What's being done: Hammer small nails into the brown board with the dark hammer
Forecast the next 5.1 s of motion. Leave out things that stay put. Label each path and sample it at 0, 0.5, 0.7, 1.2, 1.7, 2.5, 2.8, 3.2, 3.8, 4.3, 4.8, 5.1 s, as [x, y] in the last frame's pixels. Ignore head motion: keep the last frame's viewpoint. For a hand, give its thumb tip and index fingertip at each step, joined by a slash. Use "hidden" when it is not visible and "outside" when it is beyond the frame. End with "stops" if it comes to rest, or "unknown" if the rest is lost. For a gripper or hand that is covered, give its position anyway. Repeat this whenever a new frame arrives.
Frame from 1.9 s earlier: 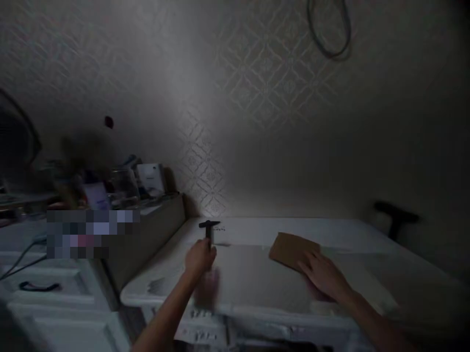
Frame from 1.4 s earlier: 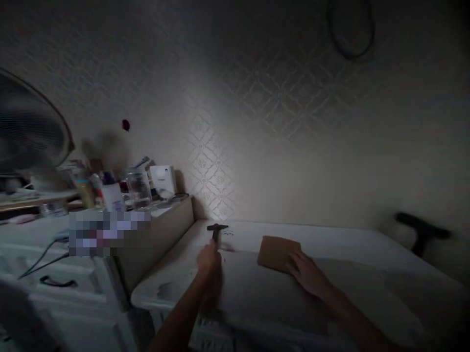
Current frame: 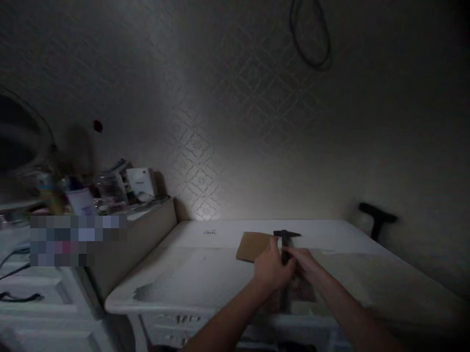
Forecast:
dark hammer: [285, 256] [305, 247] [305, 248] [310, 253] [310, 253] [310, 253] [310, 253] [310, 253] [311, 252] [300, 237] [272, 238] [273, 239]
left hand: [292, 260]/[276, 242] [225, 247]/[225, 242] [207, 245]/[208, 242] [201, 235]/[202, 234] [206, 232]/[204, 233] [247, 239]/[247, 241] [245, 240]/[245, 243] [246, 244]/[246, 247] [247, 247]/[248, 247] [244, 249]/[245, 240] [243, 249]/[243, 237] [244, 249]/[242, 237]

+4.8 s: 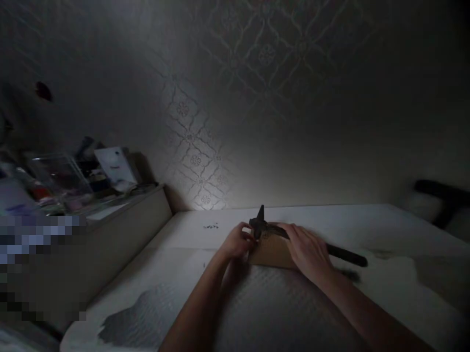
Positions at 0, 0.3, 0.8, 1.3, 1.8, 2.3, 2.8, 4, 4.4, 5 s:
left hand: [255, 248]/[253, 231] [255, 248]/[253, 231] [256, 248]/[253, 231] [256, 248]/[254, 230] [258, 248]/[256, 229] [258, 246]/[256, 228] [258, 246]/[256, 229] [257, 247]/[256, 229] [262, 265]/[254, 234] [264, 264]/[255, 233]

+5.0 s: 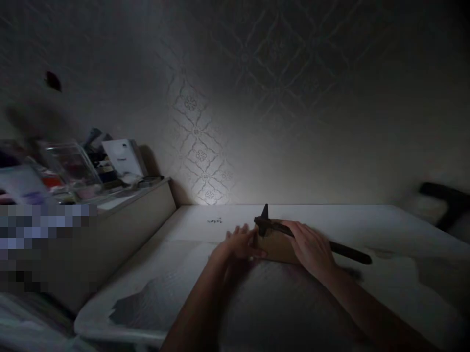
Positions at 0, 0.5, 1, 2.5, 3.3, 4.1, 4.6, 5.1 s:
left hand: [266, 259]/[257, 229] [268, 258]/[260, 236] stops

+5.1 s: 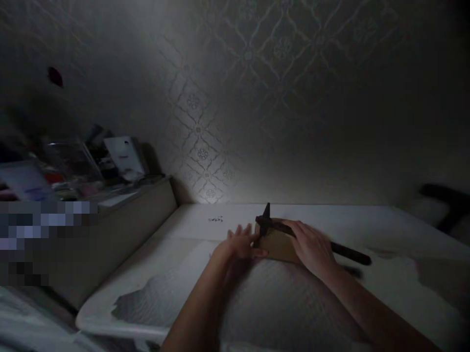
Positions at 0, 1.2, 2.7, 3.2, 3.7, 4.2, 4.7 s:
dark hammer: [308, 239] [308, 238] [329, 250] [329, 250] [329, 250] [329, 247] [325, 246]

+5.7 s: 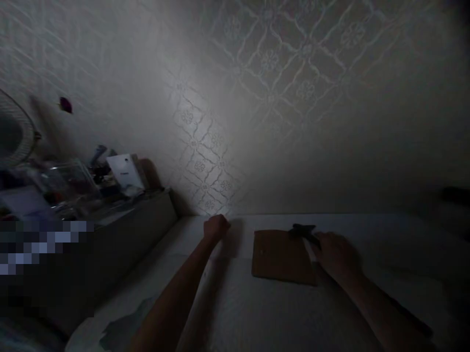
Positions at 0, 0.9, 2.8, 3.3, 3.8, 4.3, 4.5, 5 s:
dark hammer: [349, 268] [350, 268] [326, 245] [315, 248] stops
left hand: [227, 225]/[226, 226] [269, 246]/[266, 247] [269, 248]/[266, 247] [264, 247]/[264, 244] stops
right hand: [315, 242]/[315, 240] [311, 243]/[309, 239] [313, 242]/[306, 230] [306, 248]/[292, 235] stops

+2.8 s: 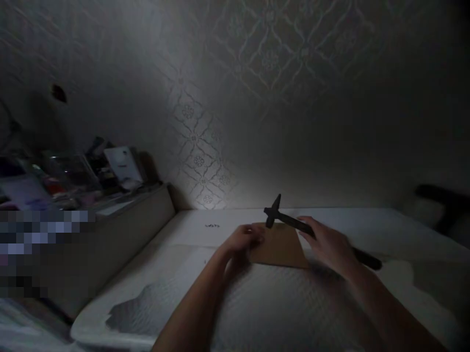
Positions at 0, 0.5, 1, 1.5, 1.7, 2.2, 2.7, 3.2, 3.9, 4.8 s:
dark hammer: [316, 235] [306, 237] [306, 237] [307, 238] [307, 237] [306, 238] [306, 239] [308, 240] stops
left hand: [264, 238]/[261, 237] [260, 237]/[260, 234] [258, 237]/[259, 234] [258, 237]/[259, 234] [258, 238]/[259, 234] [258, 237]/[259, 235] [258, 235]/[259, 234] [261, 265]/[256, 230] [264, 265]/[256, 230] unknown
right hand: [305, 231]/[299, 222] [298, 237]/[286, 226] [298, 238]/[285, 226] [297, 237]/[285, 227] [297, 237]/[285, 226] [297, 237]/[285, 227] stops

